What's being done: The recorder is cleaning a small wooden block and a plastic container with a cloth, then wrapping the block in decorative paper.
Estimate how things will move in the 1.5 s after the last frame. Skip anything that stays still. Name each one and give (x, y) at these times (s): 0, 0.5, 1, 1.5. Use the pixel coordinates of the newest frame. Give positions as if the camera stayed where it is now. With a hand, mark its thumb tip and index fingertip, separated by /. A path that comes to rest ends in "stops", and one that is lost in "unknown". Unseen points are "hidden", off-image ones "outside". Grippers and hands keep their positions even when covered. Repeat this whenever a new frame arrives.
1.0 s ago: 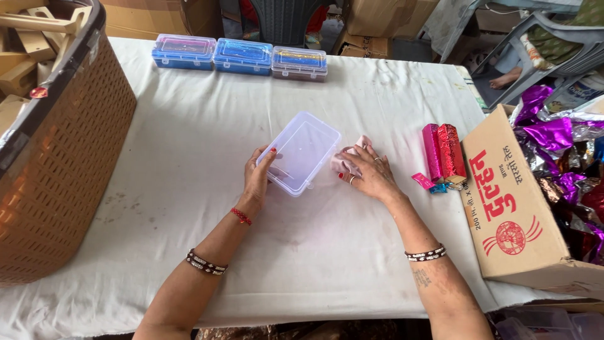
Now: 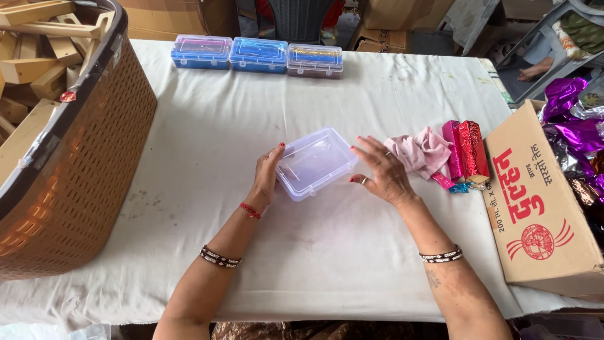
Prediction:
translucent lilac plastic container with hinged lid: (314, 162) (312, 157) (316, 161) (334, 157)
left hand: (282, 145)/(291, 150) (271, 146)/(265, 129) (291, 159)/(272, 124) (296, 168)/(294, 134)
right hand: (349, 178)/(354, 146) (344, 169)/(348, 156) (344, 174)/(351, 163) (373, 147)/(366, 146)

